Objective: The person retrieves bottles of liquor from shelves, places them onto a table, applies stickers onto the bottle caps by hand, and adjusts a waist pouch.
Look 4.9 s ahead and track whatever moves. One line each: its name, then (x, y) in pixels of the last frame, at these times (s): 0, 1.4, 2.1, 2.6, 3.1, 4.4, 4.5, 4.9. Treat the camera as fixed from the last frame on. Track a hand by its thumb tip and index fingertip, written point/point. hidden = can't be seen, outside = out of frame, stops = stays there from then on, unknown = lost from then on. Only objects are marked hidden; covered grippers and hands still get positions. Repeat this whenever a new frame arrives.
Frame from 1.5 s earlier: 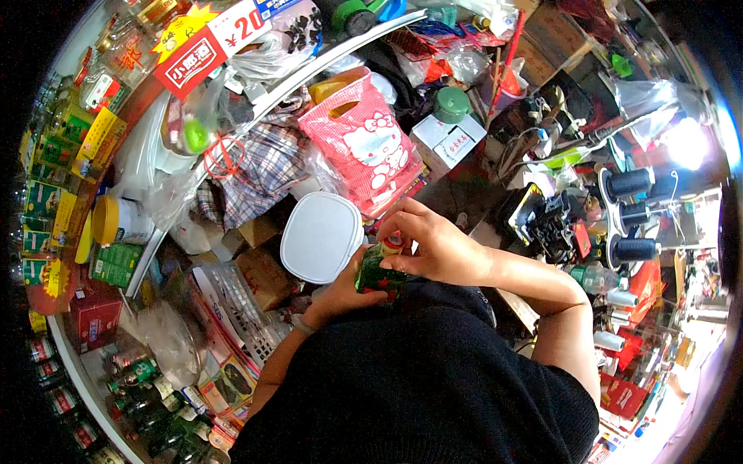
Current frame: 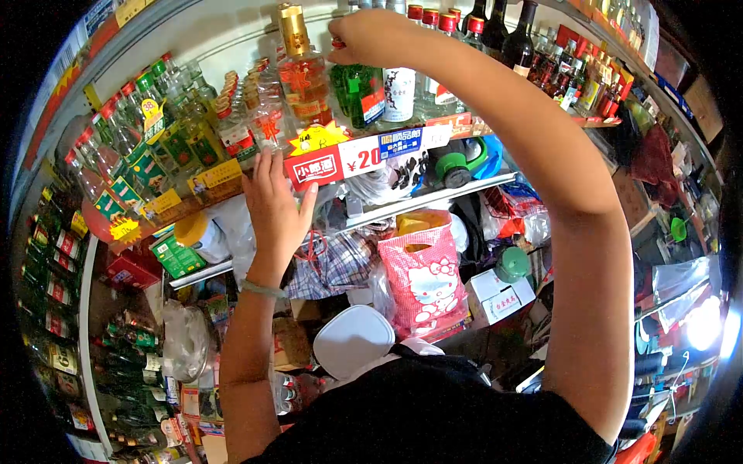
green glass liquor bottle: (358, 88) hidden hidden hidden (333, 68) stops
left hand: (311, 183)/(278, 152) (314, 188)/(280, 153) (315, 186)/(280, 152) (314, 186)/(280, 152) (316, 183)/(280, 151) (331, 180)/(300, 159) stops
right hand: (329, 58)/(346, 41) (316, 48)/(318, 39) (315, 43)/(318, 34) (310, 33)/(313, 25) (313, 16)/(320, 9) (533, 463)/outside (530, 459)/(543, 461) (528, 460)/(531, 463)

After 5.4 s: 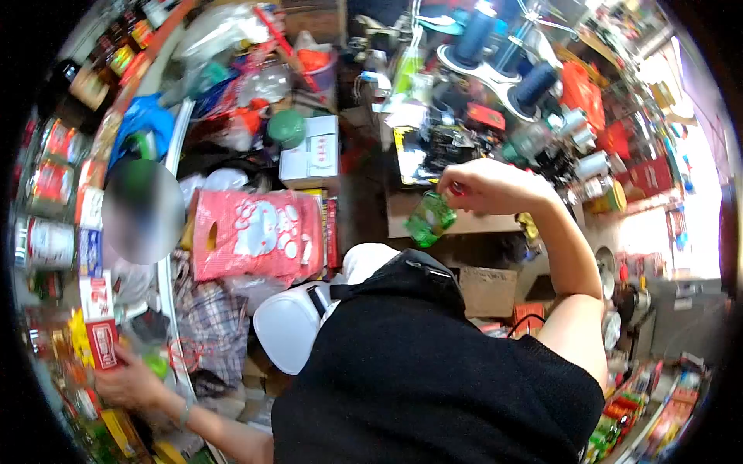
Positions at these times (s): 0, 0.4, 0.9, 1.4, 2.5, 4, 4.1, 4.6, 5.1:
green glass liquor bottle: (432, 216) (125, 265) (44, 295) (48, 289) (52, 278) hidden hidden hidden hidden
right hand: (453, 202)/(449, 193) (98, 237)/(110, 197) unknown

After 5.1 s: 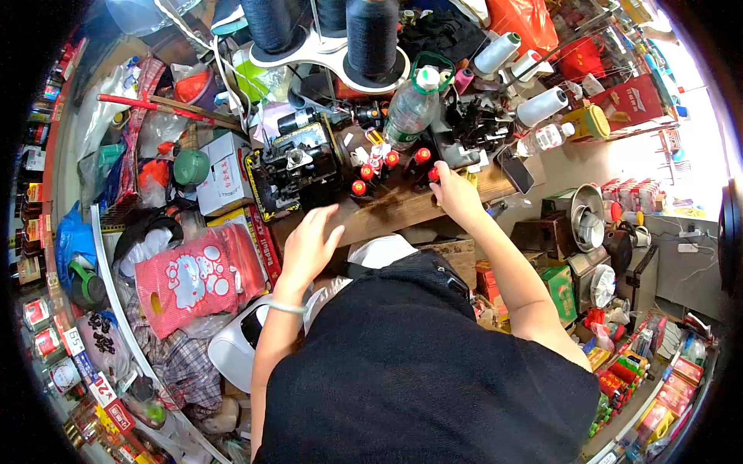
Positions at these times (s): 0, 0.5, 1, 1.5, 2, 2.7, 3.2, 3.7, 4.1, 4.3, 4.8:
small amber bottle with red cap: (359, 194) (350, 199) (270, 262) (268, 268) (293, 245) (82, 386) (74, 408) (75, 403) (75, 394) stops
small amber bottle with red cap: (431, 180) (426, 204) (349, 226) (329, 229) (331, 226) (325, 240) (325, 240) (323, 236) (326, 235) (322, 237) (313, 245)
left hand: (343, 229)/(336, 208) (358, 201)/(346, 192) (258, 260)/(243, 252) (261, 273)/(250, 265) (291, 252)/(279, 243) (63, 383)/(62, 377) unknown
right hand: (432, 185)/(441, 173) (432, 201)/(443, 193) (366, 225)/(372, 209) (346, 226)/(349, 214) (346, 229)/(350, 213) (347, 227)/(347, 207) (347, 226)/(347, 207) (346, 223)/(348, 205) (351, 223)/(352, 205) (351, 224)/(350, 206) (345, 228)/(341, 215)

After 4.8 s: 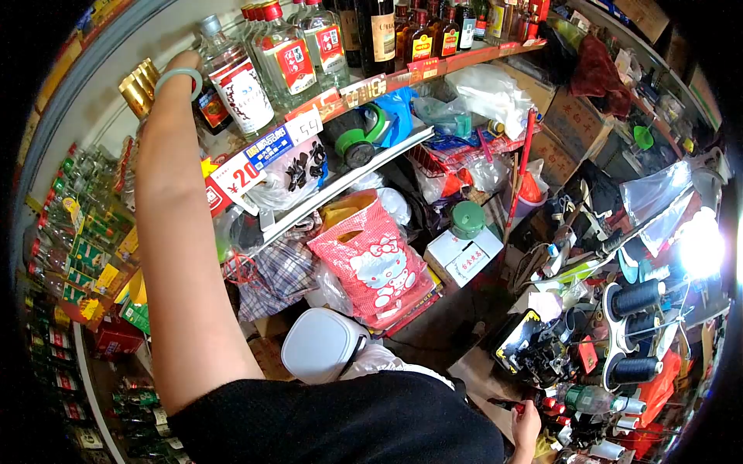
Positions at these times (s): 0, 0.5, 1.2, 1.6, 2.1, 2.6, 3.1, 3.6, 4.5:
small amber bottle with red cap: (211, 108) (200, 120) (200, 120) (200, 120) (200, 120) (200, 120) hidden hidden hidden
small amber bottle with red cap: (507, 405) (492, 391) (482, 311) (454, 313) (409, 325) (234, 257) (206, 139) (202, 124) (204, 118)
left hand: (195, 66)/(194, 70) (179, 52)/(178, 53) (480, 356)/(482, 316) (485, 336)/(482, 312) (392, 318)/(399, 272) (225, 170)/(221, 156) (197, 90)/(191, 84) (189, 94)/(182, 79) (185, 82)/(185, 84)
right hand: (515, 411)/(524, 406) (502, 403)/(511, 394) (488, 331)/(508, 323) (447, 357)/(461, 318) (401, 366)/(409, 322) (425, 350)/(423, 333) (469, 353)/(462, 349) (474, 361)/(467, 358) (471, 357)/(464, 355)

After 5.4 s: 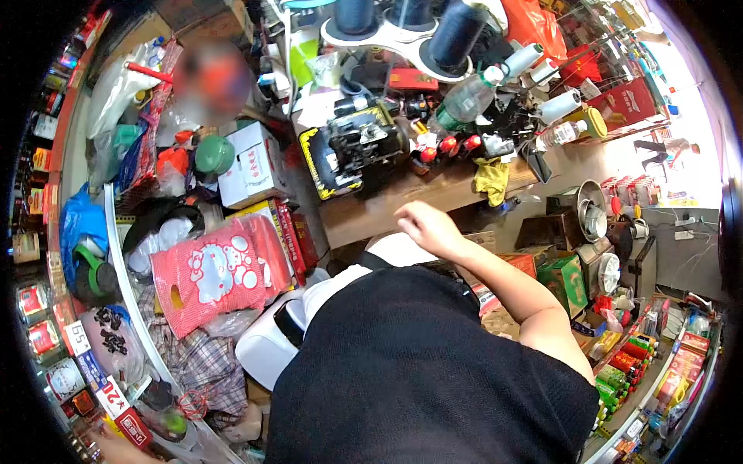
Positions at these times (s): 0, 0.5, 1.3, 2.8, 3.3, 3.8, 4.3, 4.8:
small amber bottle with red cap: (424, 160) (433, 148) (402, 212) (411, 193) stops
small amber bottle with red cap: (445, 151) (445, 151) (445, 151) (483, 161) (478, 165) stops
red and white bottle price tag: hidden hidden hidden (436, 145) (417, 149) (426, 155) (428, 194) (412, 200)
left hand: (113, 428)/(106, 439) (373, 232)/(362, 204) (405, 218)/(398, 203) (414, 203)/(407, 186) (406, 216)/(391, 195) (400, 207)/(385, 191) (418, 189)/(420, 190) (402, 198)/(402, 201)
right hand: (401, 223)/(401, 216) (424, 173)/(425, 164) (425, 175)/(421, 162) (463, 182)/(461, 164) (411, 157)/(411, 152) (431, 156)/(427, 148) (445, 200)/(437, 191) (433, 208)/(420, 200)

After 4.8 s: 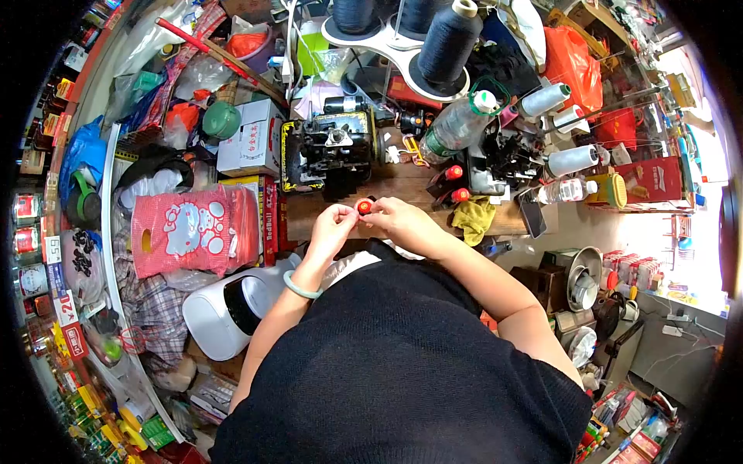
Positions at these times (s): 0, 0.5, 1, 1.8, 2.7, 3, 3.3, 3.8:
red and white bottle price tag: (405, 158) (405, 158) (405, 158) (456, 179) (459, 204) stops
left hand: (356, 211)/(357, 214) (357, 209)/(355, 214) (351, 207)/(346, 210) (351, 213)/(351, 211) (351, 223)/(353, 222) (352, 221)/(353, 220) (351, 220)/(353, 220) (345, 224)/(346, 224)
right hand: (379, 230)/(367, 219) (378, 225)/(377, 217) (391, 205)/(396, 192) (461, 186)/(469, 175) (472, 197)/(468, 200) (463, 200)/(463, 202) (425, 207)/(426, 198) (389, 173)/(389, 170)

